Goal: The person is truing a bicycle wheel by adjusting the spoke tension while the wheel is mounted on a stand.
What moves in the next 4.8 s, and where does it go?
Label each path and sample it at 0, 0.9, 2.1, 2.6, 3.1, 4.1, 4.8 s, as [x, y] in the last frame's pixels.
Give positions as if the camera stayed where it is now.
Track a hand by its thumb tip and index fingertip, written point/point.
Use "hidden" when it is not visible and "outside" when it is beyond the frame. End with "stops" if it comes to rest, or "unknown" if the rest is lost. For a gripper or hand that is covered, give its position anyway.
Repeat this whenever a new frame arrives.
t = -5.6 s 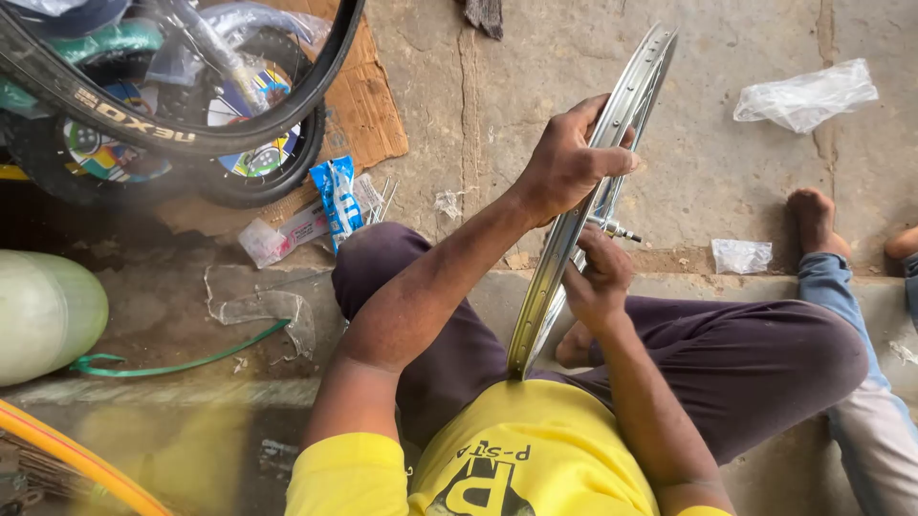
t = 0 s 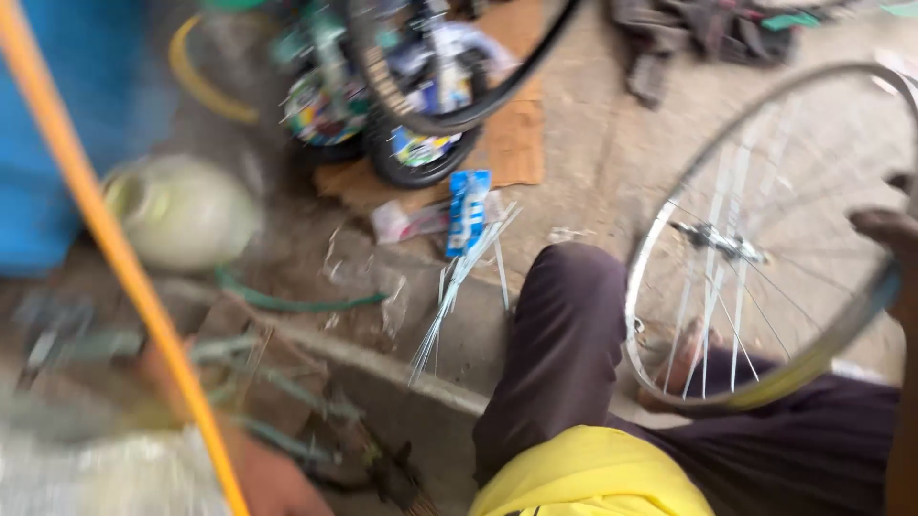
silver spoked bicycle wheel: [767, 241] [779, 240] hidden hidden [766, 227] [875, 241] outside
green truing stand with wooden base: [251, 384] [519, 217] [442, 237] [420, 292] [468, 262] [617, 189] [659, 198]
left hand: [153, 276]/[140, 270] [480, 174]/[478, 183] [326, 245]/[374, 230] [384, 259]/[407, 259] [407, 190]/[434, 209] [651, 143]/[640, 157] [746, 202]/[727, 192]
right hand: [868, 233]/[863, 226] [871, 210]/outside unknown

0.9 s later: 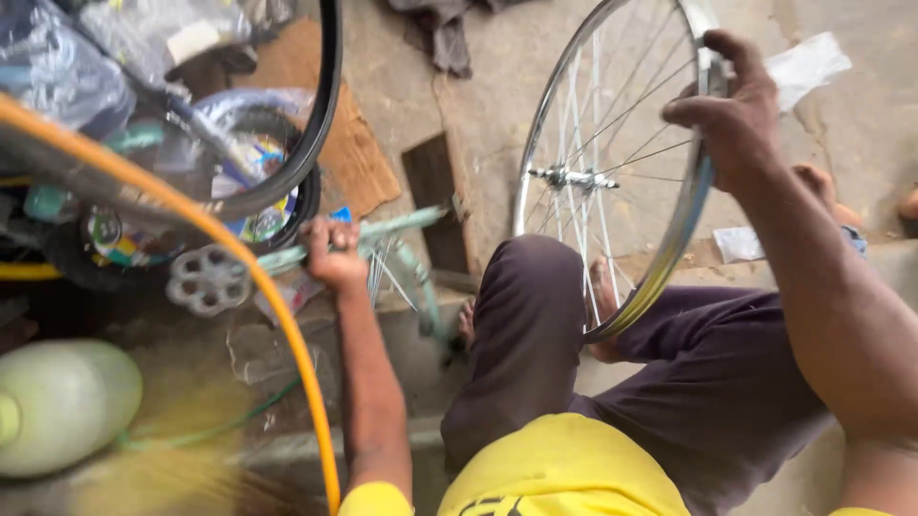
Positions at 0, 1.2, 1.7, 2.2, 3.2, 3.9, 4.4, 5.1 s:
silver spoked bicycle wheel: [610, 169] hidden hidden [598, 158] [680, 143] [771, 106] [737, 93] [644, 58]
green truing stand with wooden base: [380, 244] [298, 311] [312, 368] [349, 313] [467, 167] [508, 159] [532, 157] [495, 152]
left hand: [315, 224]/[320, 232] [177, 382]/[221, 342] [255, 359]/[285, 342] [246, 278]/[288, 279] [475, 110]/[474, 127] [585, 129]/[567, 125] [570, 155]/[559, 134] [447, 83]/[430, 62]

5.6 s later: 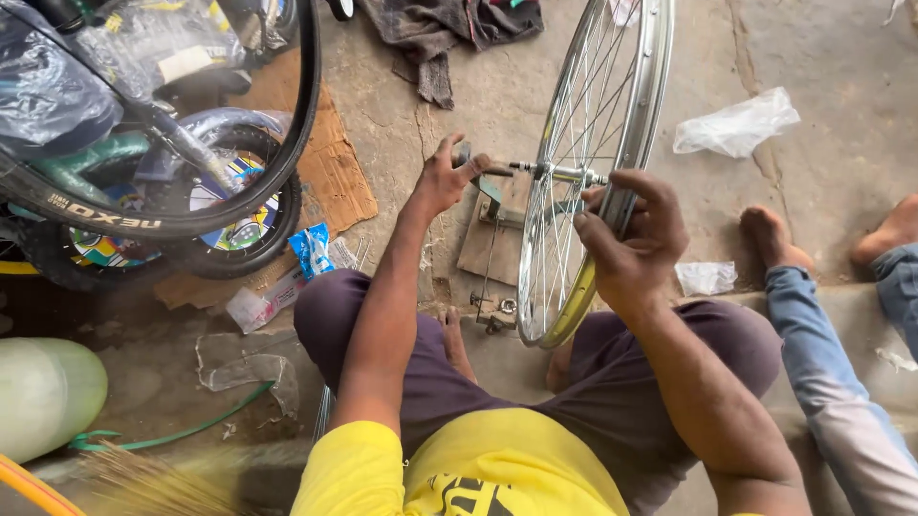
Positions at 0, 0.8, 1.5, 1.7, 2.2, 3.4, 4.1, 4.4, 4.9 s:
silver spoked bicycle wheel: [591, 165] [575, 231] [562, 267] [561, 231] [566, 219] [569, 216] stops
green truing stand with wooden base: [509, 218] [525, 242] [516, 260] [521, 238] stops
left hand: [483, 165]/[464, 137] [535, 245]/[543, 256] [524, 291]/[530, 282] [523, 270]/[529, 266] [538, 265]/[543, 261] [541, 264]/[547, 248] stops
right hand: [587, 217]/[616, 181] [565, 277]/[602, 227] [645, 218]/[636, 238] [654, 212]/[636, 217] [666, 214]/[655, 209] [676, 217]/[652, 219] [679, 216]/[662, 223] [676, 218]/[658, 223] [684, 211]/[672, 212]

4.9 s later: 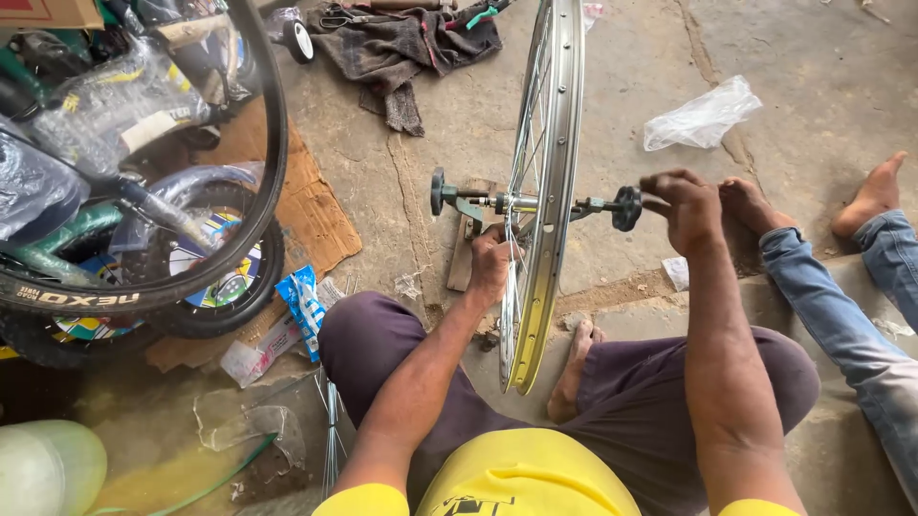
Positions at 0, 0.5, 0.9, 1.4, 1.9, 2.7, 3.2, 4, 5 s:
silver spoked bicycle wheel: [542, 201] [542, 194] [578, 197] [544, 182] [547, 187] [532, 180] [528, 181] [538, 184] [549, 176]
left hand: [517, 251]/[520, 232] [519, 245]/[520, 229] [524, 245]/[514, 237] [437, 161]/[435, 152] [430, 158]/[426, 171] [405, 147]/[419, 147] [427, 158]/[426, 153] [400, 154]/[415, 168] [393, 159]/[409, 160]
right hand: [648, 178]/[638, 180] [575, 238]/[569, 232] [532, 232]/[523, 237] [529, 215]/[521, 223] [531, 220]/[524, 226] [530, 206]/[523, 212] [522, 208]/[519, 207] [535, 204]/[522, 211] [528, 208]/[519, 211]

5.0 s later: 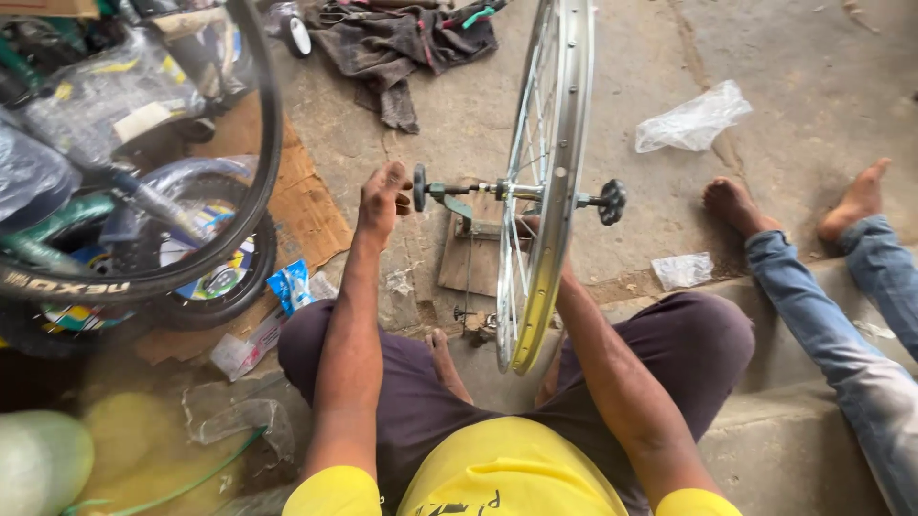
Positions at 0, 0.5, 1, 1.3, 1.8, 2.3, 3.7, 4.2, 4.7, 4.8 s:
silver spoked bicycle wheel: [546, 186] [533, 189] [526, 187] [522, 189] [523, 186] [527, 191] [543, 193] [536, 191] stops
left hand: [392, 164]/[408, 166] [396, 162]/[406, 170] [403, 169]/[415, 198] [400, 167]/[419, 175] [389, 161]/[413, 172] [392, 161]/[407, 170] [396, 166]/[408, 197] [390, 163]/[406, 197] [390, 158]/[399, 166] [395, 158]/[407, 170]

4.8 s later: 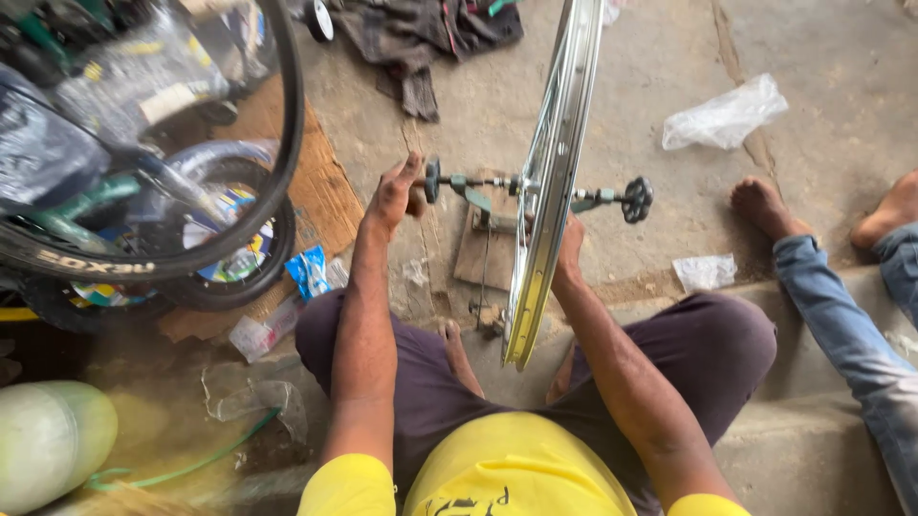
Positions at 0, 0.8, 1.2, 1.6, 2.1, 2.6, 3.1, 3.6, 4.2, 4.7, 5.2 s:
silver spoked bicycle wheel: [551, 183] [545, 184] [540, 179] [540, 183] [542, 183] [543, 182] [546, 184] [548, 184] [554, 195] [542, 208] [542, 208]
left hand: [414, 153]/[426, 165] [409, 163]/[433, 183] [401, 157]/[423, 175] [398, 161]/[418, 203] [398, 160]/[412, 198] [406, 160]/[423, 189] [405, 161]/[420, 204] [406, 163]/[430, 160] [437, 114]/[429, 134] [442, 144]/[425, 158] [427, 164]/[410, 164]
right hand: [547, 206]/[539, 214] [538, 212]/[532, 210] [533, 211]/[531, 204] [534, 214]/[530, 204] [534, 210]/[526, 210] [533, 214]/[528, 211] [535, 210]/[528, 204] [541, 210]/[529, 211] [533, 220]/[522, 228] [554, 279]/[550, 280] [499, 334]/[500, 323]

